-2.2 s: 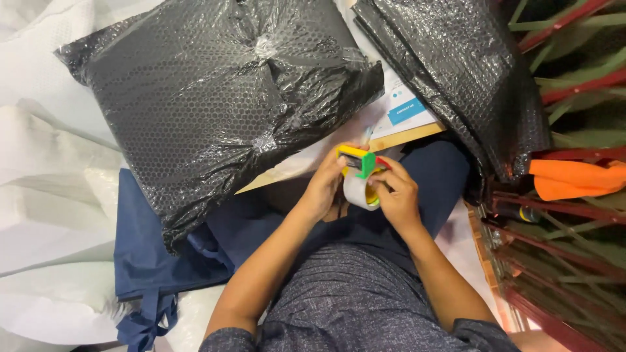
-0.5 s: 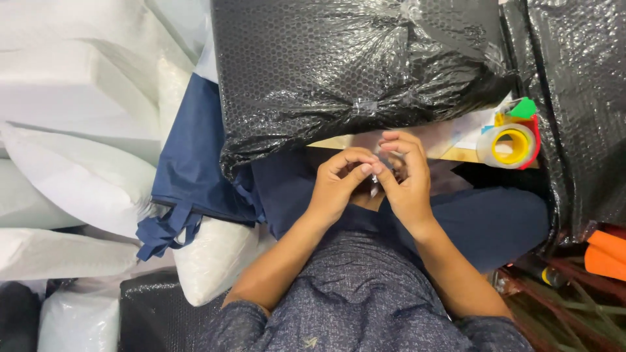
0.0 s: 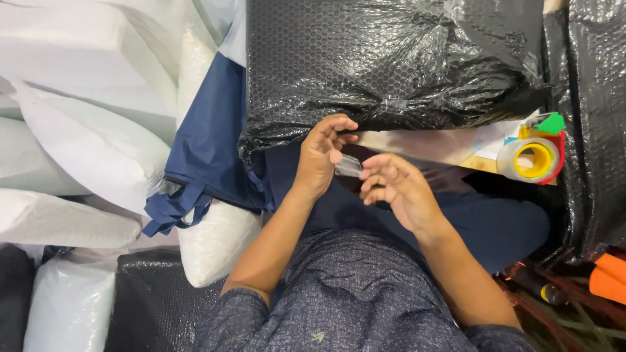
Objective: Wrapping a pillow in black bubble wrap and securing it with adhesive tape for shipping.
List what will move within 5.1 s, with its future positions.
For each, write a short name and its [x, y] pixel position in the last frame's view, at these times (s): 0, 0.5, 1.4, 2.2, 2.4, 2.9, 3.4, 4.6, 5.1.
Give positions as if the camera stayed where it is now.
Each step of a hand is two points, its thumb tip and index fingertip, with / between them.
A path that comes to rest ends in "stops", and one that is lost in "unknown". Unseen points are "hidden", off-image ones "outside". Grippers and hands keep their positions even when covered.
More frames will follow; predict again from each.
pillow wrapped in black bubble wrap: [391, 34] [391, 34] [391, 34] [340, 26] [343, 30] [345, 17] [342, 16] [337, 19] [332, 20]
strip of clear tape: [349, 166] [357, 161] [284, 153] [250, 102] [243, 91] hidden hidden [224, 94] [224, 95]
left hand: [339, 159]/[347, 120] [347, 161]/[343, 135] [241, 167]/[213, 154] [225, 103]/[230, 98] [229, 99]/[237, 103] [227, 98]/[233, 106] [232, 100]/[242, 103] [243, 102]/[241, 102] [242, 105]/[240, 101]
right hand: [391, 167]/[366, 163] [367, 158]/[367, 160] [285, 160]/[288, 151] [260, 117]/[257, 91] [261, 117]/[241, 91] [268, 112]/[262, 67] [267, 115]/[265, 63] [224, 86]/[223, 86] [227, 92]/[230, 88]

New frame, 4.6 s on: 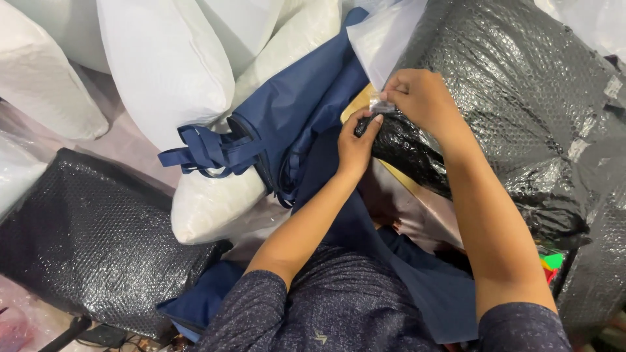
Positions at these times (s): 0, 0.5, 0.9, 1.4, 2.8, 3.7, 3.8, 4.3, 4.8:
pillow wrapped in black bubble wrap: [509, 117] [504, 114] [501, 114] [501, 116] [510, 114] [543, 125] [544, 126] [537, 136] [524, 133]
strip of clear tape: [381, 104] [369, 98] hidden hidden hidden hidden hidden hidden hidden
left hand: [384, 118]/[375, 114] [378, 119]/[374, 111] [379, 119]/[367, 109] [376, 120]/[368, 107] [374, 108]/[375, 111] [395, 141]/[389, 107] [394, 143]/[389, 107] [389, 139]/[372, 108] [398, 104]/[357, 87]
right hand: [390, 98]/[387, 97] [376, 99]/[378, 97] [377, 100]/[379, 101] [382, 99]/[385, 100] [390, 102]/[401, 67] [408, 113]/[432, 96] [402, 132]/[419, 113] [594, 221]/[613, 232] [556, 201]/[555, 212]

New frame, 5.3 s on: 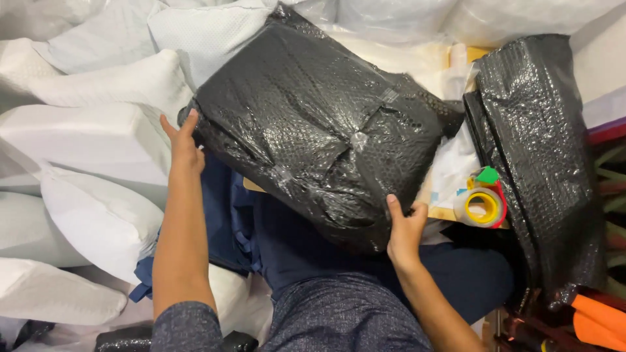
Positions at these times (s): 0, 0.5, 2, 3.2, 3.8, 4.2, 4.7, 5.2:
pillow wrapped in black bubble wrap: [318, 132] [308, 125] [317, 130] [303, 126] [308, 115] [341, 138] [341, 151] [343, 145]
left hand: [195, 106]/[164, 113] [244, 176]/[229, 179] [237, 126]/[216, 103] [257, 208]/[240, 201] [187, 148]/[184, 131] [231, 114]/[227, 85] [237, 162]/[226, 140] [270, 190]/[257, 171]
right hand: [392, 195]/[405, 203] [416, 133]/[437, 117] [382, 185]/[388, 178] [360, 24]/[373, 31] [437, 107]/[443, 107] [452, 182]/[456, 184] [442, 194]/[456, 182] [373, 227]/[387, 214]

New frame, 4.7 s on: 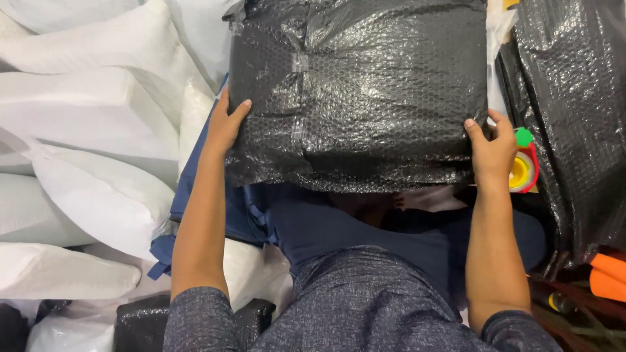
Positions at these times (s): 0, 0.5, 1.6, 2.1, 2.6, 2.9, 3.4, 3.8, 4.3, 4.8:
pillow wrapped in black bubble wrap: [357, 83] [358, 75] [361, 70] [353, 67] [355, 70] [358, 82] [355, 90] stops
colorful tape dispenser with tape roll: [521, 168] [521, 168] [521, 168] [521, 168] [521, 168] [512, 155] [516, 160] [448, 185] [359, 198] [354, 206]
left hand: [247, 106]/[232, 84] [283, 132]/[267, 112] [325, 155]/[326, 151] [329, 146]/[325, 145] [330, 144]/[324, 144] [331, 171]/[331, 158] [345, 187]/[353, 180] [400, 190]/[401, 165] [363, 210]/[352, 173] [362, 210]/[358, 179]
right hand: [471, 126]/[488, 112] [393, 166]/[408, 150] [382, 155]/[382, 156] [378, 141]/[384, 140] [385, 147]/[387, 141] [502, 171]/[527, 157] [518, 172]/[538, 165] [450, 192]/[469, 180] [376, 197]/[385, 170] [371, 195]/[379, 194]

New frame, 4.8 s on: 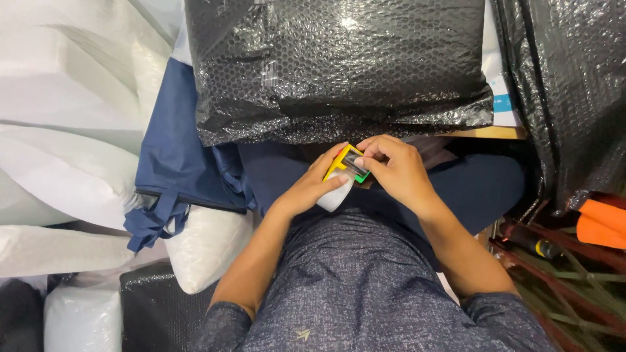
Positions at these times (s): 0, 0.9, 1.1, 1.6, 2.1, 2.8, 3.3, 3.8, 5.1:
colorful tape dispenser with tape roll: [341, 178] [340, 184] [337, 186] [339, 190] [339, 191] [337, 191] [334, 190] [336, 190] [346, 180]
left hand: [351, 179]/[345, 145] [351, 173]/[355, 157] [347, 175]/[353, 156] [351, 176]/[355, 170] [354, 180]/[356, 173] [350, 181]/[352, 172] [348, 180]/[348, 171] [350, 178]/[350, 169] [356, 181]/[352, 161]

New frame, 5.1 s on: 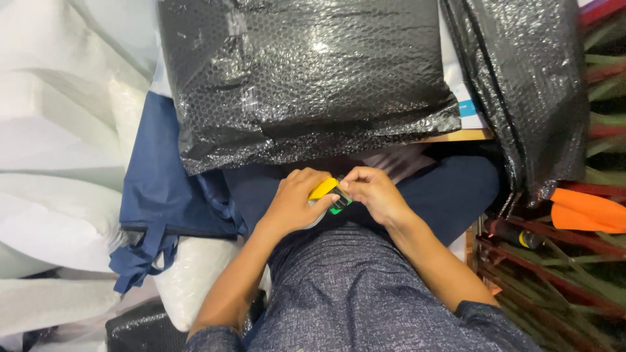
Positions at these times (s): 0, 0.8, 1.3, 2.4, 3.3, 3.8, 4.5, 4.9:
colorful tape dispenser with tape roll: [326, 198] [327, 196] [346, 184] [475, 34] [458, 49] stops
strip of clear tape: hidden hidden hidden hidden [376, 155] [327, 161] [310, 173] [316, 168]
left hand: [335, 199]/[329, 179] [336, 203]/[330, 180] [332, 172]/[351, 160] [311, 165]/[322, 148] [373, 167]/[367, 136] [320, 158]/[322, 159] [308, 165]/[297, 131] [310, 162]/[309, 157]
right hand: [340, 185]/[342, 184] [338, 189]/[341, 187] [379, 182]/[373, 181] [481, 41]/[475, 47] [376, 142]/[379, 123] [322, 212]/[327, 145] [317, 168]/[318, 166] [321, 166]/[323, 164]

